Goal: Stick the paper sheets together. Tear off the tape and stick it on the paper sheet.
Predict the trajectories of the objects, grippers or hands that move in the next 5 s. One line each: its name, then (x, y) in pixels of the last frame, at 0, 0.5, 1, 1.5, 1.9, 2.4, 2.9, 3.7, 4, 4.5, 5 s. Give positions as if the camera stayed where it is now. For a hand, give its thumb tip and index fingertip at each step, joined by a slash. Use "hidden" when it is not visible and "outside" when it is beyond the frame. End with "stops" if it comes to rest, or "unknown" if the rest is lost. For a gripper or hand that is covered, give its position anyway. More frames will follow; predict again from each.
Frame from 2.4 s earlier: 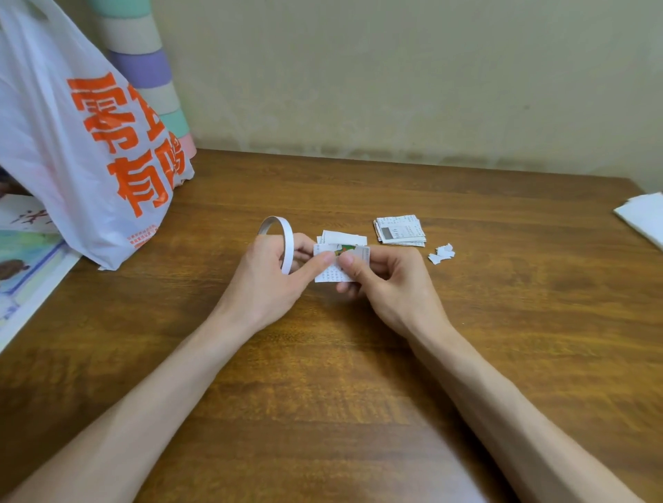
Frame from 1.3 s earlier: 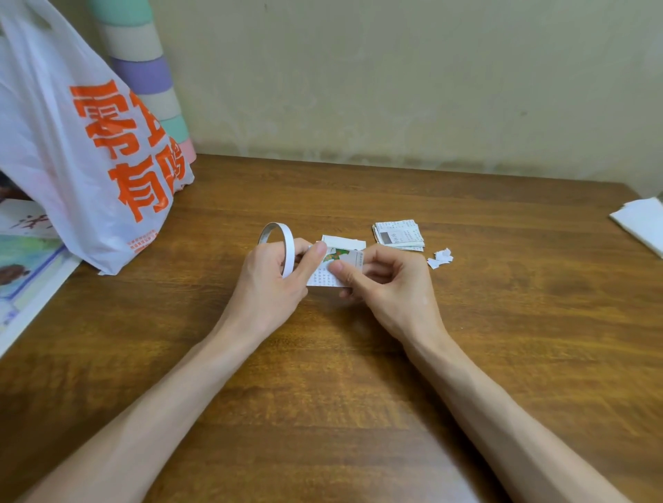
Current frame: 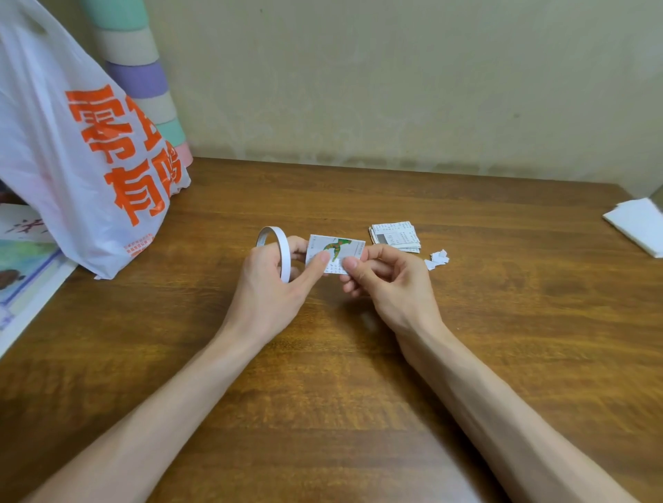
white tape roll: (273, 253) (270, 252) (280, 258) (281, 259) (274, 264) (302, 238) (310, 235) stops
paper sheet with green picture: (335, 254) (327, 247) (335, 262) (334, 262) (390, 236) (400, 233) stops
left hand: (323, 256)/(322, 259) (319, 251)/(320, 253) (329, 260)/(334, 269) (327, 260)/(332, 275) (314, 276)/(327, 271) (325, 257)/(343, 267) (325, 254)/(322, 290) (326, 250)/(342, 266) (323, 254)/(343, 261) (320, 249)/(327, 272) (322, 253)/(333, 270)
right hand: (345, 261)/(354, 264) (347, 256)/(353, 254) (344, 260)/(341, 266) (343, 259)/(351, 268) (405, 233)/(406, 218) (406, 228)/(432, 190) (341, 250)/(342, 222) (335, 255)/(342, 213) (330, 263)/(341, 207) (343, 250)/(345, 229) (340, 254)/(340, 227)

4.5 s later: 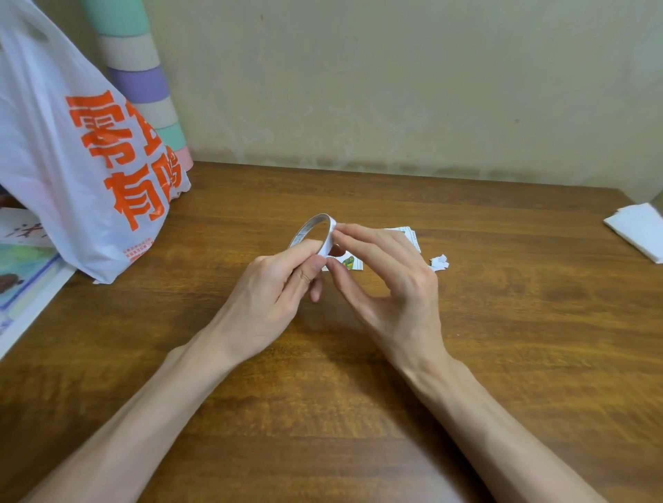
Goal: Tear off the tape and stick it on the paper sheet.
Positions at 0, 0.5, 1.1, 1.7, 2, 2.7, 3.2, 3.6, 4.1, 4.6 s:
white tape roll: (313, 239) (310, 242) (306, 255) (312, 260) (320, 266) (319, 319) (299, 272) (298, 277) (273, 274) (267, 268)
small piece of tape: hidden hidden hidden hidden hidden (330, 249) (355, 232) (344, 243) (331, 250) (336, 255)
left hand: (319, 255)/(326, 278) (321, 259)/(332, 276) (315, 255)/(322, 274) (321, 260)/(326, 284) (310, 236)/(316, 277) (348, 282)/(370, 340) (332, 265)/(349, 227) (352, 310)/(320, 206) (339, 278)/(307, 195) (332, 267)/(330, 272)
right hand: (342, 256)/(344, 235) (339, 259)/(339, 233) (331, 265)/(331, 240) (332, 263)/(334, 271) (347, 245)/(345, 255) (339, 257)/(338, 253) (374, 235)/(353, 237) (368, 238)/(345, 248) (352, 256)/(332, 254) (347, 261)/(338, 259)

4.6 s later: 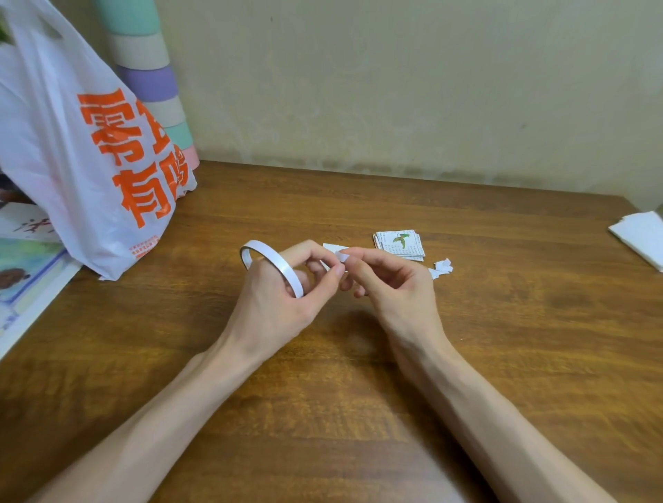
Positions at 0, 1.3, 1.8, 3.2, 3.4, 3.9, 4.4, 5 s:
white tape roll: (272, 269) (261, 252) stops
small piece of tape: (342, 257) (322, 250) (321, 248) (323, 248) (323, 248) (318, 248) stops
left hand: (337, 268)/(335, 274) (315, 247)/(320, 251) (313, 246)/(320, 251) (314, 248)/(321, 251) (316, 249)/(319, 248) (315, 248)/(318, 249) (313, 245)/(319, 244) (311, 244)/(319, 245)
right hand: (352, 263)/(343, 261) (346, 283)/(323, 240) (344, 285)/(323, 240) (348, 287)/(325, 240) (347, 287)/(325, 240) (341, 291)/(318, 241) stops

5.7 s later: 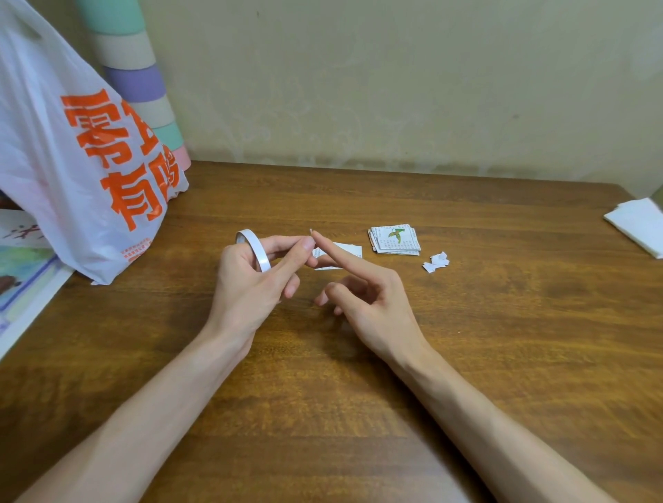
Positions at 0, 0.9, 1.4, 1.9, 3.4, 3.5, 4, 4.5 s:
left hand: (304, 241)/(313, 242) (304, 239)/(311, 240) (305, 241)/(312, 240) (307, 241)/(312, 239) (310, 258)/(312, 259) (312, 256)/(314, 259) (316, 251)/(316, 253) (311, 258)/(311, 260)
right hand: (335, 294)/(313, 234) (333, 293)/(311, 234) (335, 293)/(313, 232) (335, 292)/(314, 232) (344, 279)/(318, 252) (345, 277)/(320, 252) (348, 277)/(322, 245) (349, 275)/(322, 255)

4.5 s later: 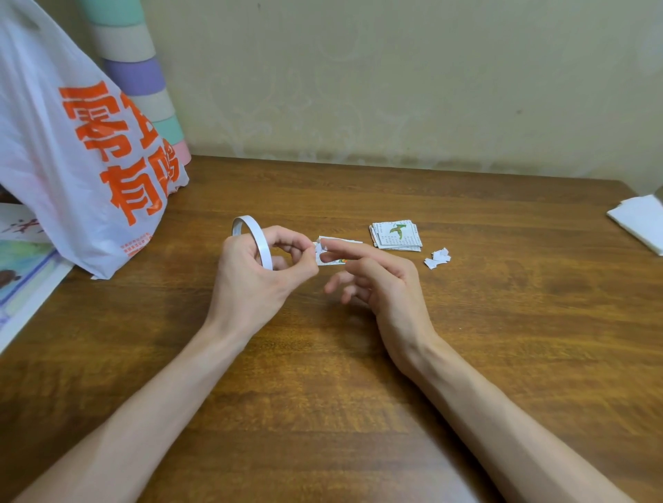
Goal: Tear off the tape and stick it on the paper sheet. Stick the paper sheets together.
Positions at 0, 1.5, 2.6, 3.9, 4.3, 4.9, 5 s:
white tape roll: (253, 243) (284, 265) (268, 252) (250, 243) (246, 244) (236, 240) (235, 240)
paper sheet with butterfly picture: (340, 252) (340, 252) (340, 252) (340, 252) (342, 252) (339, 264) (340, 289)
small piece of tape: (317, 247) hidden (336, 241) (318, 231) (310, 224) (296, 216) (294, 215)
left hand: (312, 254)/(312, 255) (335, 275)/(339, 251) (326, 252)/(331, 246) (304, 234)/(310, 232) (293, 227)/(301, 221) (280, 219)/(287, 211) (278, 218)/(285, 211)
right hand: (350, 270)/(323, 250) (455, 245)/(437, 222) (349, 276)/(336, 253) (365, 245)/(368, 213) (351, 253)/(352, 241) (345, 270)/(348, 270) (343, 290)/(349, 285)

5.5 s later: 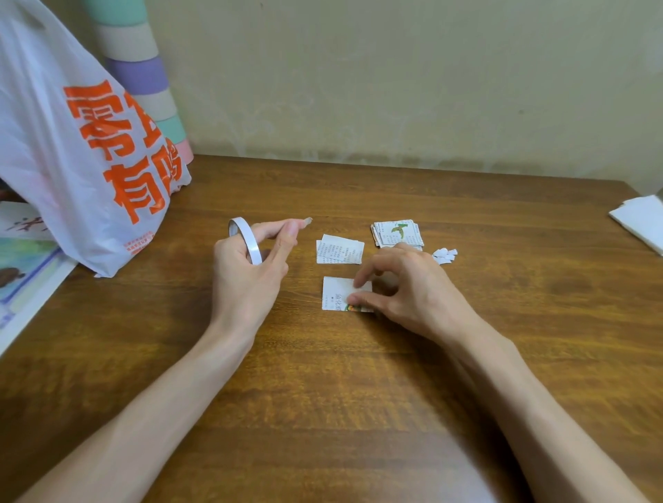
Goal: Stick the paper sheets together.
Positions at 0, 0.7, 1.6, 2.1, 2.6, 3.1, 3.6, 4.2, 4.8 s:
white tape roll: (246, 242) (277, 255) (283, 257) (273, 252) (285, 266) (287, 267) (296, 270) stops
small piece of tape: (307, 221) (339, 250) (347, 250) (352, 264) hidden hidden hidden hidden hidden
left hand: (292, 222)/(299, 218) (324, 242)/(333, 252) (329, 249)/(340, 249) (324, 269)/(330, 229) (340, 302)/(348, 249) (345, 307)/(345, 263) (344, 309)/(362, 266) (345, 309)/(362, 273) (343, 308)/(357, 277)
right hand: (344, 299)/(358, 288) (359, 255)/(359, 249) (358, 249)/(357, 260) (367, 253)/(360, 269) (361, 264)/(358, 293) (360, 274)/(358, 299) (360, 273)/(358, 301) (364, 272)/(362, 299) (357, 286)/(368, 294)

